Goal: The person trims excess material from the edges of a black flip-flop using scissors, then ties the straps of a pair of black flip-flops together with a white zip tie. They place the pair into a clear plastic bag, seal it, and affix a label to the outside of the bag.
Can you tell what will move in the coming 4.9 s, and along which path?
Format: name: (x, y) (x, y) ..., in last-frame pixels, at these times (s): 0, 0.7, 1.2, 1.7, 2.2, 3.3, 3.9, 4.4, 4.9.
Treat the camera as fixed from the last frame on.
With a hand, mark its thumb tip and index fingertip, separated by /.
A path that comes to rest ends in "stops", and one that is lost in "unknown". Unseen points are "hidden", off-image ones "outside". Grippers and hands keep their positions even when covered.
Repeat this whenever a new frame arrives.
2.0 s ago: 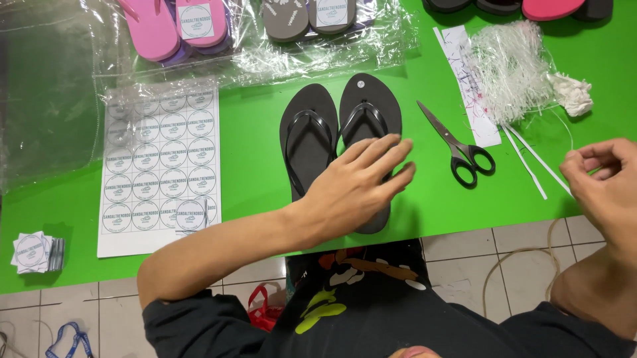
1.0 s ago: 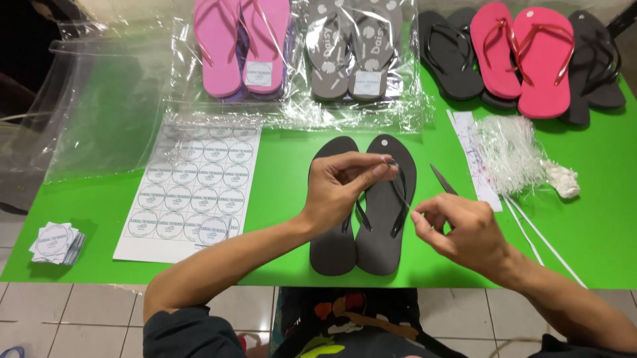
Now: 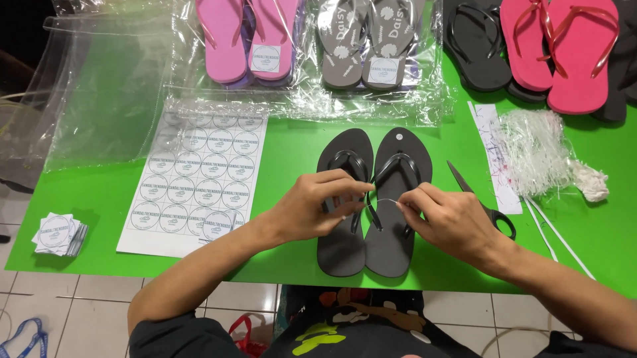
thin white plastic tie: (384, 200) (350, 188) (367, 190) (371, 193) (368, 185) (370, 195) (367, 202) (368, 205) (361, 215)
left hand: (360, 202)/(372, 190) (333, 188)/(336, 186) (355, 189)/(364, 179) (356, 196)/(368, 191) (366, 187)/(366, 178) (366, 193)/(371, 189) (361, 197)/(365, 198) (362, 199)/(365, 201) (355, 199)/(366, 179)
right hand: (405, 203)/(406, 204) (387, 185)/(396, 187) (375, 189)/(382, 188) (383, 181)/(386, 182) (382, 184)/(378, 179) (377, 191)/(393, 195) (373, 196)/(392, 203) (372, 195)/(391, 209) (384, 188)/(397, 178)

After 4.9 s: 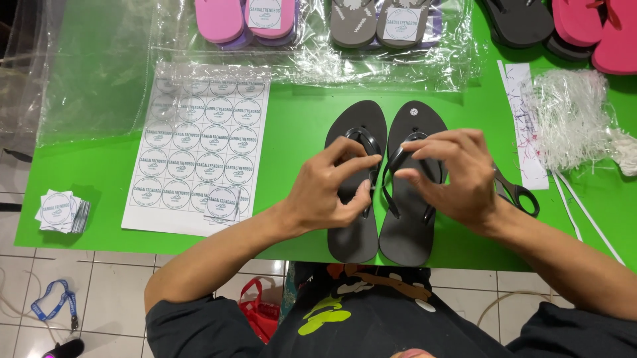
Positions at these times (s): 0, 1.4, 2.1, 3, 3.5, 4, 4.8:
clear plastic bag: (98, 62) (98, 62) (94, 68) (39, 59) (164, 80) (387, 118) (372, 129)
left hand: (368, 181)/(381, 159) (367, 172)/(386, 121) (91, 85)/(82, 87) outside unknown
right hand: (401, 169)/(416, 157) (405, 160)/(414, 129) (412, 151)/(412, 122) (408, 155)/(411, 123) (422, 139)/(421, 106) (425, 147)/(427, 116) (422, 225)/(429, 197)

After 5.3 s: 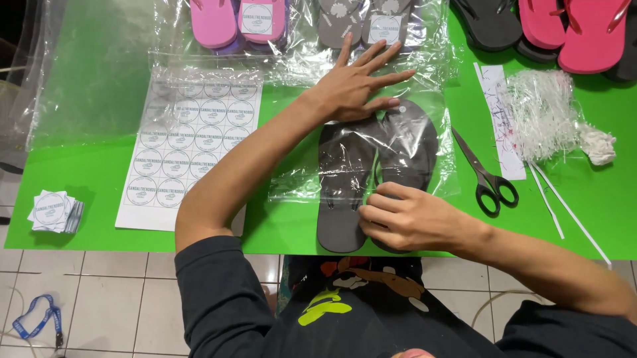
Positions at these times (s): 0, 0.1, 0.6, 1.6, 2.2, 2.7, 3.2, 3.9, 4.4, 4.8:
black flip-flop: (345, 179) (345, 179) (345, 179) (399, 300) (373, 223) (368, 187) (357, 154) (360, 108) (358, 91) (357, 81)
black flip-flop with white size dot: (404, 171) (404, 171) (404, 171) (409, 244) (412, 186) (416, 168) (409, 142) (408, 103) (393, 89) (393, 81)
thin white plastic tie: hidden hidden hidden hidden hidden (386, 199) (367, 161) hidden hidden hidden
clear plastic bag: (368, 124) (367, 122) (356, 118) (374, 124) (371, 118) (371, 105) (371, 89) (383, 82) (364, 76) (379, 75)
left hand: (402, 101)/(416, 69) (403, 98)/(414, 65) (324, 169)/(338, 165) (319, 136)/(352, 101) (318, 151)/(355, 115) (319, 145)/(372, 132) (311, 134)/(353, 122) (363, 133)/(398, 111) (317, 111)/(299, 72) (327, 149)/(325, 86)
right hand: (365, 219)/(362, 218) (378, 229)/(370, 225) (387, 221)/(376, 202) (414, 273)/(401, 266) (393, 206)/(384, 194) (386, 168)/(378, 151) (370, 150)/(367, 118) (381, 118)/(377, 86) (389, 66)/(383, 31) (380, 62)/(371, 32)

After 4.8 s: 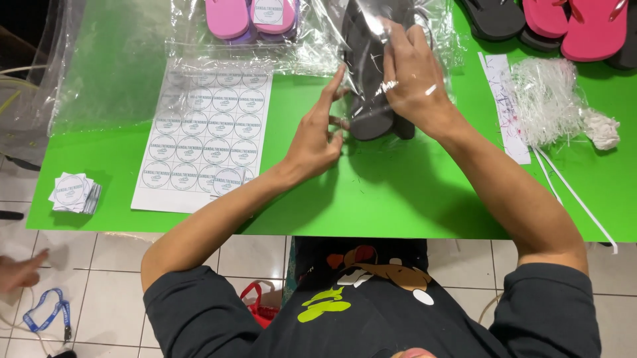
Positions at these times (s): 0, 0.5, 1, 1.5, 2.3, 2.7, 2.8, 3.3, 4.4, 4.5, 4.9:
black flip-flop: (369, 65) (362, 63) (382, 106) (363, 167) (358, 132) (348, 134) (351, 141) (354, 132) (342, 117) (347, 113) (359, 125)
black flip-flop with white size dot: (403, 65) (403, 63) (423, 97) (407, 157) (404, 124) (392, 126) (398, 133) (403, 123) (398, 114) (402, 116) (413, 136)
clear plastic bag: (393, 50) (388, 63) (398, 99) (375, 164) (375, 149) (372, 151) (381, 151) (382, 156) (376, 151) stops
left hand: (338, 132)/(339, 68) (359, 144)/(380, 117) (415, 169)/(448, 150) (419, 285)/(434, 267) (423, 248)/(425, 241) (428, 245)/(429, 240) (427, 249)/(434, 243) (419, 254)/(435, 246) (411, 252)/(438, 245) (416, 257)/(436, 248) (412, 279)/(413, 255)
right hand: (392, 47)/(384, 17) (370, 93)/(363, 53) (394, 118)/(388, 104) (372, 184)/(372, 167) (372, 144)/(369, 120) (378, 194)/(376, 144) (388, 208)/(383, 161) (413, 196)/(401, 163) (359, 195)/(352, 163) (363, 192)/(359, 158) (417, 260)/(378, 227)

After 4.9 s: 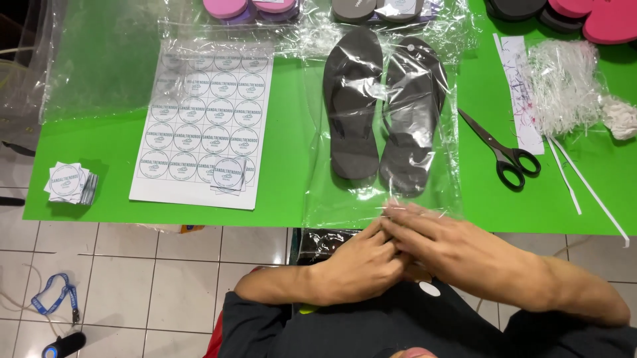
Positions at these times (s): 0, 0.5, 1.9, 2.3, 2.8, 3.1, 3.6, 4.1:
left hand: (416, 272)/(418, 247) (430, 286)/(444, 221) (392, 243)/(400, 185) (408, 264)/(440, 243) (414, 273)/(426, 268) (422, 281)/(414, 281) (347, 247)/(342, 215) (287, 140)/(279, 107)
right hand: (422, 252)/(382, 219) (490, 101)/(495, 85) (460, 20)/(463, 30) (442, 40)/(458, 24) (464, 59)/(477, 44) (472, 70)/(485, 50) (472, 61)/(484, 45) (469, 56)/(484, 39)

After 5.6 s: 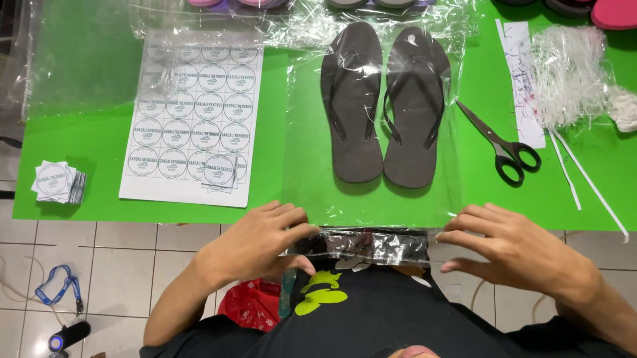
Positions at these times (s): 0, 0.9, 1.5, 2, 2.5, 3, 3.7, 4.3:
square white logo label: (219, 170) (219, 175) (218, 177) (218, 177) (385, 248) (411, 209) (414, 172) (418, 172)
left hand: (315, 277)/(316, 231) (217, 194)/(222, 180) (216, 192)/(222, 184) (203, 188)/(216, 184) (376, 269)/(380, 260) (417, 219)/(417, 220) (421, 208)/(420, 187) (424, 275)/(419, 232)
right hand: (446, 277)/(438, 243) (492, 230)/(490, 226) (490, 239)/(485, 227) (463, 242)/(469, 225) (426, 216)/(429, 212) (438, 221)/(441, 223) (441, 220)/(435, 231) (428, 244)/(426, 229)

